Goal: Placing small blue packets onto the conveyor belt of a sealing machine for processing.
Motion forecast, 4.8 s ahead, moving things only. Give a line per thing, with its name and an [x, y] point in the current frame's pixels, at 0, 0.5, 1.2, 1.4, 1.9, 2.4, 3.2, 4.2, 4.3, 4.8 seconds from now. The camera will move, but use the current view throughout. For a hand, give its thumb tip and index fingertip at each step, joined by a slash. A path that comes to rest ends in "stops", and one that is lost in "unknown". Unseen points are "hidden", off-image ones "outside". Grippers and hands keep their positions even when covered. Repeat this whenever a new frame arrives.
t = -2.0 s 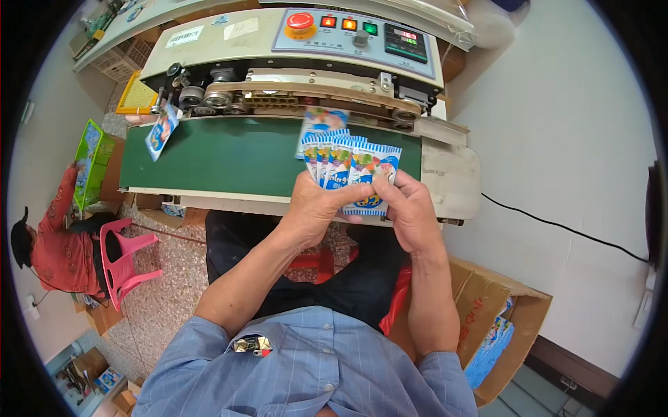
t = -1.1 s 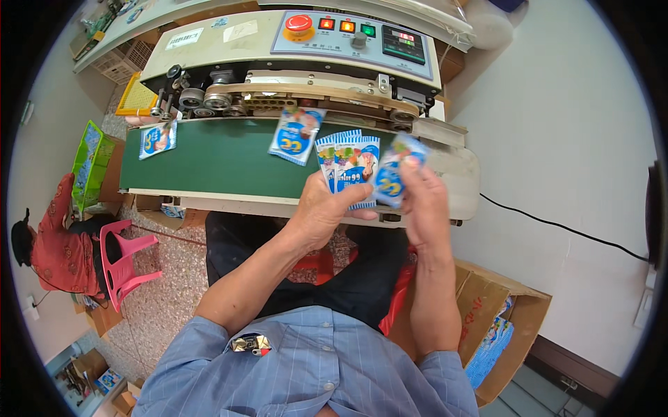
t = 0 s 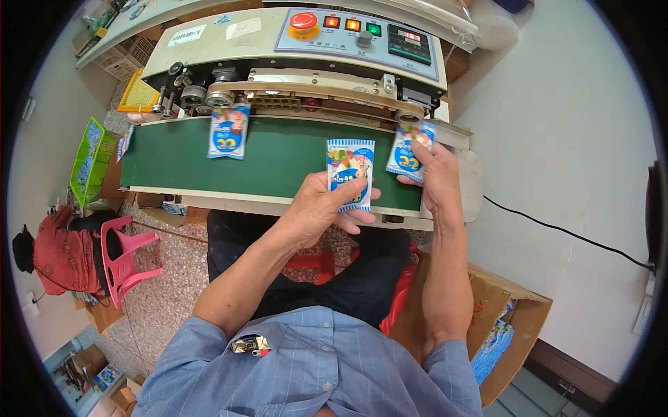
bunch of blue packets: [350, 172] [419, 167] [319, 134] [319, 134] [319, 134] [319, 134] hidden hidden hidden hidden
small blue packet: [410, 149] [152, 161] [152, 161] [152, 161] hidden hidden hidden hidden hidden hidden
left hand: [363, 181]/[369, 180] [400, 213]/[399, 218] [320, 254]/[320, 254] [307, 265]/[303, 264] [318, 287]/[315, 282] [313, 291]/[312, 284] [329, 244]/[332, 228] [318, 256]/[320, 242] [318, 255]/[318, 239] [324, 256]/[321, 239]
right hand: [417, 139]/[408, 141] [419, 162]/[410, 158] [408, 189]/[400, 186] [395, 223]/[387, 220] [373, 238]/[369, 237] [340, 263]/[339, 258] [341, 244]/[340, 233] [500, 302]/[504, 295] [498, 303]/[502, 296] [497, 299]/[498, 293]

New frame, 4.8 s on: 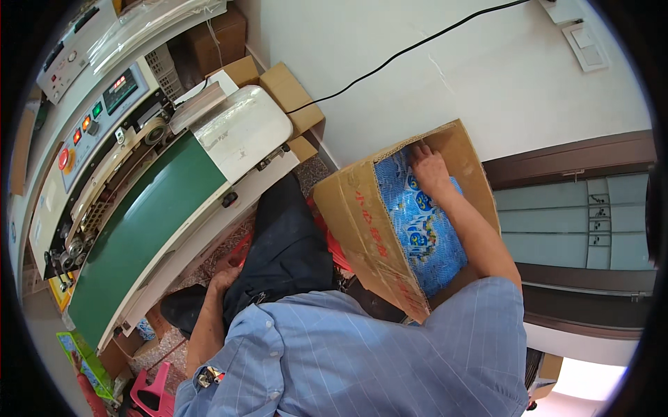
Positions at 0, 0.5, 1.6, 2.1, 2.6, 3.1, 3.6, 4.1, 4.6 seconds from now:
bunch of blue packets: hidden [413, 171] [430, 191] [448, 183] [414, 204] [165, 230] [129, 259] [120, 265] [133, 243]
small blue packet: hidden hidden hidden hidden hidden hidden hidden [142, 186] [178, 148]
left hand: [249, 267]/[240, 255] [250, 265]/[241, 256] [249, 263]/[241, 255] [248, 250]/[238, 238] [399, 258]/[373, 141] [161, 247]/[161, 220] [135, 260]/[129, 251] [124, 264]/[120, 256] [141, 245]/[133, 237]
right hand: [415, 166]/[413, 160] [425, 168]/[422, 158] [431, 191]/[436, 187] [456, 178]/[464, 177] [424, 201]/[426, 185] [177, 186]/[179, 171] [133, 227]/[138, 227] [176, 142]/[170, 145] [191, 139]/[190, 134]

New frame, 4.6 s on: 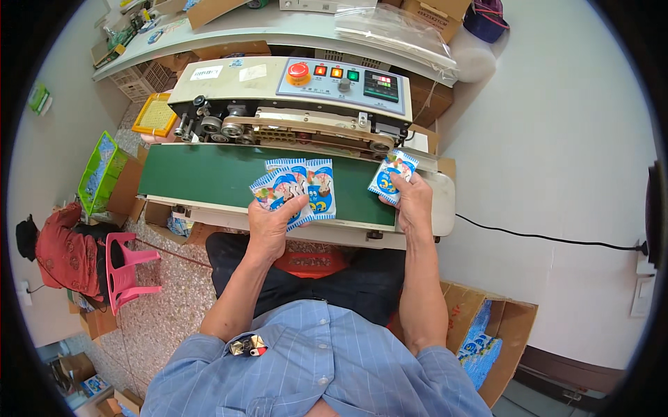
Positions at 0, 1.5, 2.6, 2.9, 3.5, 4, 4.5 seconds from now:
bunch of blue packets: [296, 190] [322, 187] [327, 187] [329, 192] [400, 188] [345, 170] [345, 170]
small blue packet: [394, 175] [180, 150] hidden hidden hidden hidden hidden
small blue packet: hidden [352, 182] [264, 157] [264, 157] [264, 157] hidden hidden
small blue packet: hidden hidden [365, 183] [388, 170] [202, 164] stops
left hand: [304, 199]/[299, 185] [342, 188]/[340, 182] [344, 193]/[346, 189] [338, 203]/[343, 196] [367, 221]/[370, 222] [349, 249]/[353, 250] [331, 254]/[332, 253]
right hand: [393, 173]/[392, 167] [364, 183]/[352, 181] [388, 188]/[381, 192] [407, 171]/[399, 174] [402, 185]/[398, 181] [380, 174]/[375, 176] [506, 308]/[506, 303]

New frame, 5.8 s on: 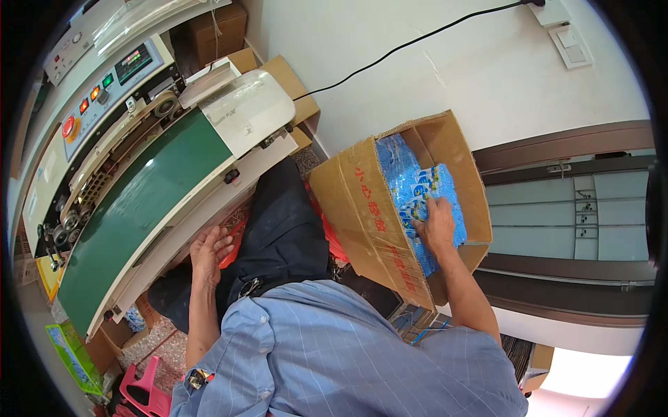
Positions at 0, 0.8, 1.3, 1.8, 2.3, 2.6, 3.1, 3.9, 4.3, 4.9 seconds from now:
bunch of blue packets: [426, 206] [460, 176] [173, 186] [114, 217] [124, 204] [131, 196] [135, 197] [133, 194] [137, 189] [145, 180]
small blue packet: hidden hidden hidden [152, 162] [202, 115] [168, 142] [168, 142] [168, 142] hidden hidden
small blue packet: hidden hidden hidden hidden hidden hidden [181, 144] [109, 177] stops
small blue packet: hidden hidden hidden hidden hidden hidden hidden [148, 176] [182, 135] [138, 141]
right hand: [416, 223]/[429, 201] [468, 184]/[481, 163] [171, 167]/[158, 110] [157, 155]/[155, 145] [203, 112]/[204, 114] [180, 123]/[184, 124] [201, 137]/[204, 140] [177, 159]/[176, 164] [212, 124]/[208, 131] [192, 123]/[189, 129]

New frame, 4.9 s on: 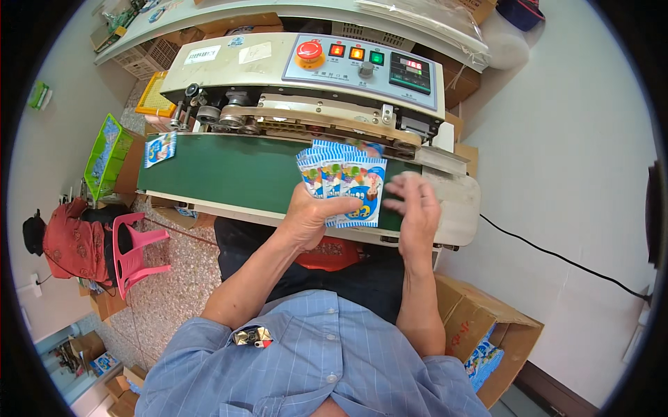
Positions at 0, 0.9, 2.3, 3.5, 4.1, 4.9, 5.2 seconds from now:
bunch of blue packets: [341, 183] [330, 172] [341, 180] [336, 182] [337, 181] [343, 182] [337, 177]
small blue packet: hidden [366, 190] [217, 147] hidden hidden hidden hidden
small blue packet: hidden hidden [422, 187] [199, 145] [199, 145] hidden hidden
small blue packet: hidden hidden hidden [376, 196] [425, 191] [278, 153] [278, 153]
small blue packet: hidden hidden hidden hidden hidden [423, 183] [389, 173]
left hand: [360, 201]/[356, 173] [367, 204]/[361, 174] [357, 189]/[360, 178] [366, 201]/[363, 186] [353, 190]/[349, 173] [352, 187]/[362, 179] [355, 189]/[352, 175]
right hand: [411, 179]/[401, 175] [385, 191]/[375, 187] [430, 186]/[427, 184] [393, 202]/[386, 199] [435, 194]/[431, 198] [431, 185]/[424, 185] [399, 168]/[392, 170]

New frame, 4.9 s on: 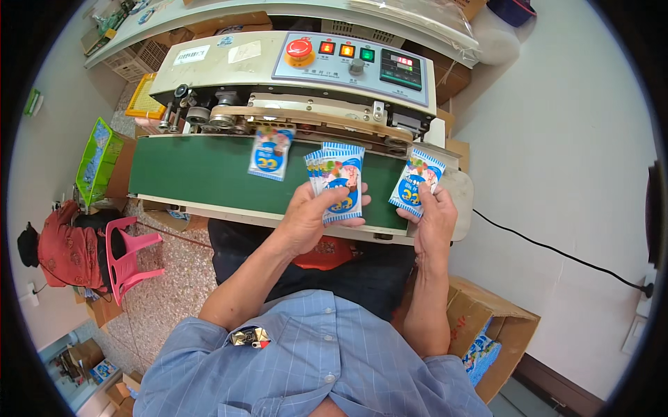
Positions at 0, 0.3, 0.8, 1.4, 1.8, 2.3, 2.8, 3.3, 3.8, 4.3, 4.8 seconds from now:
bunch of blue packets: [337, 180] [331, 176] [343, 180] [339, 181] [336, 185] [343, 180] [351, 194] [416, 189] [352, 168] stops
small blue packet: [417, 180] [383, 171] [268, 152] [268, 152] [268, 152] hidden hidden hidden hidden hidden hidden
small blue packet: hidden hidden [416, 189] [353, 144] [353, 144] [353, 144] [353, 144] hidden hidden hidden hidden
small blue packet: hidden hidden hidden hidden [416, 181] [318, 158] [318, 158] [318, 158] hidden hidden hidden
small blue packet: hidden hidden hidden hidden hidden [375, 187] [388, 170] [185, 163] [185, 163] [185, 163] hidden
left hand: [347, 185]/[356, 177] [350, 188]/[346, 174] [356, 192]/[360, 180] [349, 192]/[349, 179] [349, 189]/[358, 183] [371, 201]/[370, 190] [359, 203]/[364, 203] [380, 230]/[383, 233] [371, 258]/[376, 257] [349, 255]/[349, 257] [352, 256]/[353, 256]
right hand: [425, 183]/[418, 182] [393, 165]/[386, 168] [424, 190]/[414, 187] [393, 168]/[383, 167] [419, 178]/[412, 175] [373, 200]/[364, 190] [392, 160]/[384, 161] [420, 188]/[414, 182] [407, 184]/[403, 181] [487, 363]/[490, 361] [462, 361]/[478, 359]

